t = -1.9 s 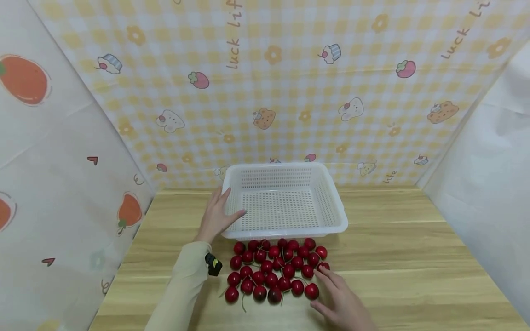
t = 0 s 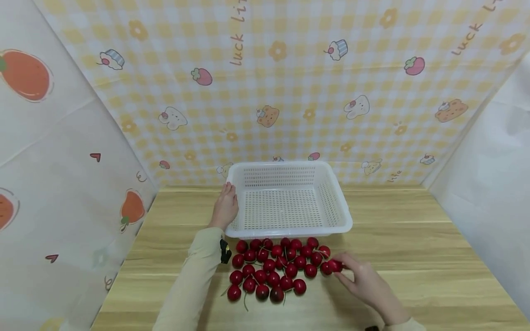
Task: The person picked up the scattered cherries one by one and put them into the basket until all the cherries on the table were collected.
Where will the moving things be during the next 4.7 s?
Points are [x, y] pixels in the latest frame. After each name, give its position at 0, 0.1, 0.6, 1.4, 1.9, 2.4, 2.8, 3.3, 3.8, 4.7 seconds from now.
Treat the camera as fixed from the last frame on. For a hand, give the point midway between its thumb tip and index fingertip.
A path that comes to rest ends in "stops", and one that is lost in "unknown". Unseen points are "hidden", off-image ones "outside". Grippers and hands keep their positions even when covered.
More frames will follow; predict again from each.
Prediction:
red cherry: [335, 266] [338, 255] [319, 194] [293, 188] [290, 195] [291, 208] stops
right hand: [330, 269] [333, 259] [316, 198] [291, 192] [289, 200] [288, 200] [283, 191] [294, 225] [295, 284] [291, 295]

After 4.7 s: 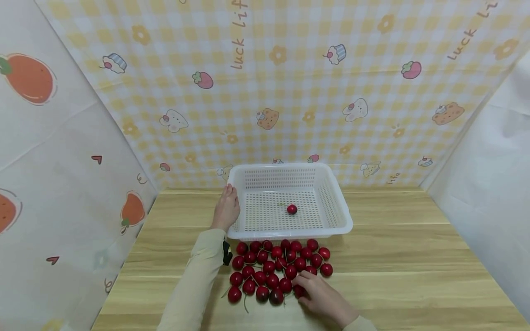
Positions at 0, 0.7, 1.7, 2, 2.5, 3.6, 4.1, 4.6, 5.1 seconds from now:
red cherry: [299, 290] [303, 285] [302, 175] [299, 176] [296, 193] [301, 194] stops
right hand: [291, 296] [295, 291] [296, 182] [294, 181] [293, 197] [296, 187] [310, 253] [305, 279] [304, 281]

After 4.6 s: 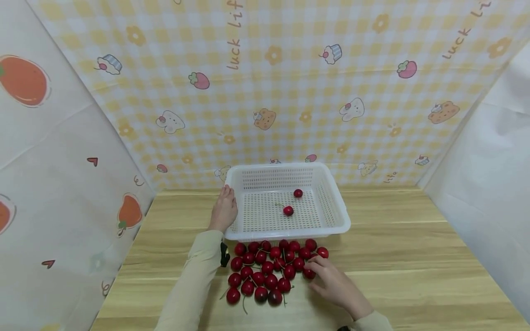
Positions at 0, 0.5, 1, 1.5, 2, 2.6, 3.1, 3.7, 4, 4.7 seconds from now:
red cherry: [309, 272] [308, 273] [308, 272] [309, 269] [312, 262] [313, 189] [306, 171] [307, 193] [306, 195] [308, 200]
right hand: [304, 279] [302, 281] [303, 278] [304, 275] [307, 267] [309, 194] [303, 175] [306, 195] [305, 197] [306, 186]

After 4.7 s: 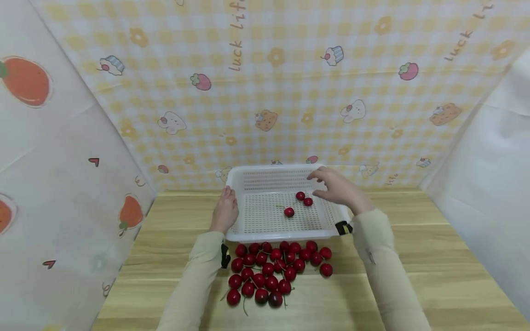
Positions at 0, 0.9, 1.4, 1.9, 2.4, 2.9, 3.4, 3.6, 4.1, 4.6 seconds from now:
red cherry: [325, 269] [325, 269] [326, 269] [325, 270] [326, 267] [328, 224] [305, 174] [302, 179] [298, 194] [297, 204]
right hand: [308, 188] [323, 272] [320, 273] [320, 274] [321, 271] [323, 230] [301, 178] [299, 182] [296, 196] [295, 194]

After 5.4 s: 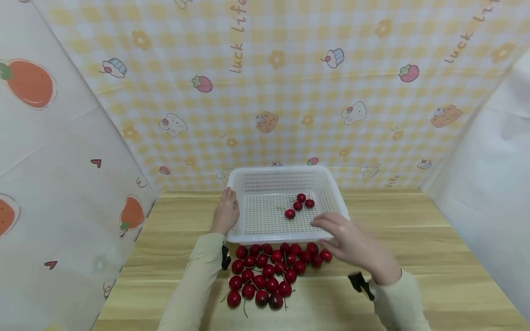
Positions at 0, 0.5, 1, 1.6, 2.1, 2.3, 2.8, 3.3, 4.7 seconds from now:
red cherry: [316, 261] [316, 261] [313, 262] [314, 261] [319, 256] [324, 247] [320, 194] [298, 166] [283, 198]
right hand: [311, 236] [309, 269] [310, 264] [313, 263] [317, 261] [320, 251] [315, 198] [294, 168] [284, 183]

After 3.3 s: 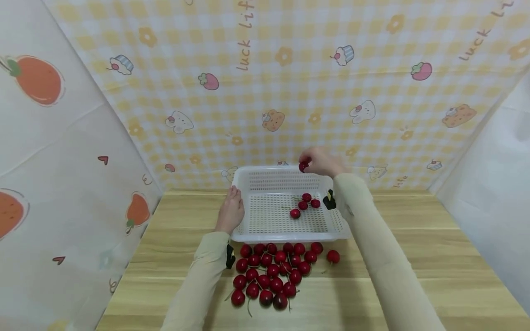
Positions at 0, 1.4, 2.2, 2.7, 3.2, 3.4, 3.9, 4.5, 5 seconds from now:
red cherry: [304, 165] [288, 198] stops
red cherry: [333, 257] [333, 257] [333, 257] [333, 255] [332, 258] [332, 257] [333, 260] [340, 231] [328, 171]
right hand: [300, 168] [290, 183] [322, 273] [326, 265] [330, 261] [331, 260] [331, 264] [335, 236] [325, 173]

